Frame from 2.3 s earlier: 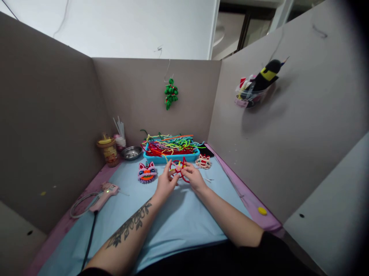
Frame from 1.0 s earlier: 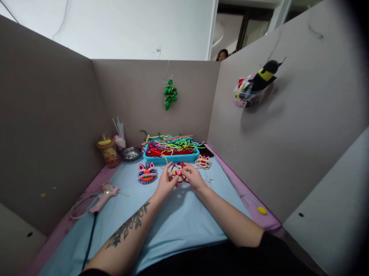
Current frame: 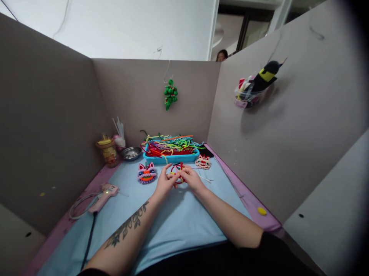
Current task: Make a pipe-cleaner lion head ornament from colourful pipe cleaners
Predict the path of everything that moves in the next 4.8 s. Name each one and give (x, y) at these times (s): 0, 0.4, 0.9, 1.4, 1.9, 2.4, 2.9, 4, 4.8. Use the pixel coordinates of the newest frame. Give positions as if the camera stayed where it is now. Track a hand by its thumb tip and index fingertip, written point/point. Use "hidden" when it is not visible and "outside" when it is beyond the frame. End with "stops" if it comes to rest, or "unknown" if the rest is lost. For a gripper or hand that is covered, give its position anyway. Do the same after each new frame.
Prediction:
right hand: (180, 171)/(181, 177) (180, 171)/(181, 176) (178, 173)/(179, 177) (179, 173)/(179, 174) (178, 173)/(180, 176) (189, 167)/(188, 166) (186, 170)/(188, 171) (190, 164)/(193, 167) (184, 169)/(182, 174)

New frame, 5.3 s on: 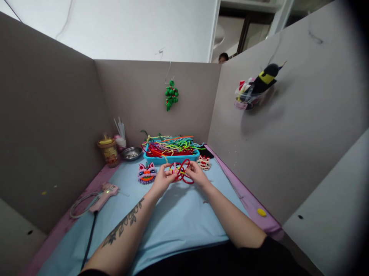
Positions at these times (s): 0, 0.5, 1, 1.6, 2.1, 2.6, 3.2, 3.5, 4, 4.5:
red, yellow and pink unfinished pipe-cleaner lion head: (181, 172) (181, 173) (179, 171) (170, 168) (178, 174) (179, 173) (179, 175) (179, 175) (178, 172) (177, 171)
left hand: (179, 173)/(172, 166) (179, 174)/(173, 167) (177, 172)/(170, 166) (172, 168)/(165, 165) (177, 172)/(170, 167) (179, 172)/(173, 167) (179, 175)/(175, 169) stops
right hand: (184, 169)/(184, 165) (186, 168)/(188, 171) (186, 170)/(187, 164) (175, 191)/(176, 190) (183, 173)/(183, 172) (182, 174)/(182, 175) (182, 174)/(182, 176) stops

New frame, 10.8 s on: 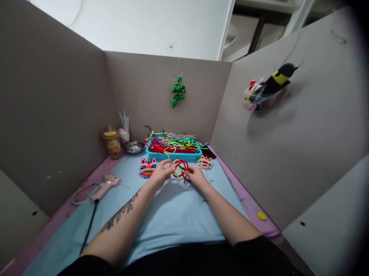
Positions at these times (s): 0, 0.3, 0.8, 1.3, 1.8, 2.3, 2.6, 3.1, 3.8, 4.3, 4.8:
red, yellow and pink unfinished pipe-cleaner lion head: (179, 169) (181, 169) (182, 171) (181, 172) (181, 170) (179, 168) (179, 167) (178, 165) (170, 164) (177, 170) (179, 170)
left hand: (176, 167)/(172, 161) (175, 167)/(169, 161) (179, 171)/(173, 164) (180, 172)/(174, 165) (181, 175)/(176, 166) (180, 172)/(175, 165) (178, 169)/(172, 163) (178, 169)/(172, 165) (173, 165)/(165, 162) (180, 170)/(173, 164) (180, 171)/(174, 165)
right hand: (185, 172)/(184, 172) (192, 163)/(191, 166) (191, 164)/(189, 165) (188, 167)/(187, 168) (188, 166)/(185, 169) (183, 169)/(181, 173) (186, 168)/(184, 168) (176, 178)/(173, 177) (176, 195)/(174, 188) (184, 170)/(181, 168) (184, 170)/(181, 171)

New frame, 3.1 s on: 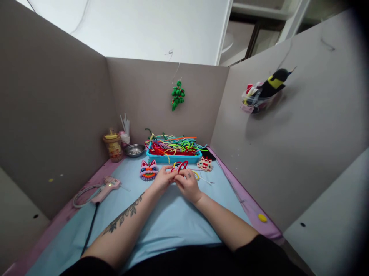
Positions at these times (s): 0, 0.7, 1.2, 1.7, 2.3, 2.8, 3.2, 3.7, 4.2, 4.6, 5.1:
red, yellow and pink unfinished pipe-cleaner lion head: (178, 167) (171, 166) (178, 172) (180, 172) (179, 170) (180, 171) (177, 169) (174, 168) (176, 168) (179, 171) (179, 171)
left hand: (179, 171)/(173, 167) (174, 167)/(166, 164) (180, 172)/(173, 166) (180, 173)/(174, 167) (180, 171)/(175, 166) (180, 172)/(175, 167) (178, 169)/(171, 165) (176, 168)/(169, 165) (175, 168)/(169, 165) (179, 172)/(173, 165) (180, 174)/(175, 167)
right hand: (176, 180)/(174, 179) (177, 197)/(175, 190) (184, 172)/(182, 170) (184, 172)/(181, 173) (184, 173)/(181, 171) (184, 172)/(180, 173) (180, 178)/(178, 169) (177, 179)/(174, 178) (183, 174)/(179, 169) (183, 173)/(181, 174) (182, 174)/(181, 177)

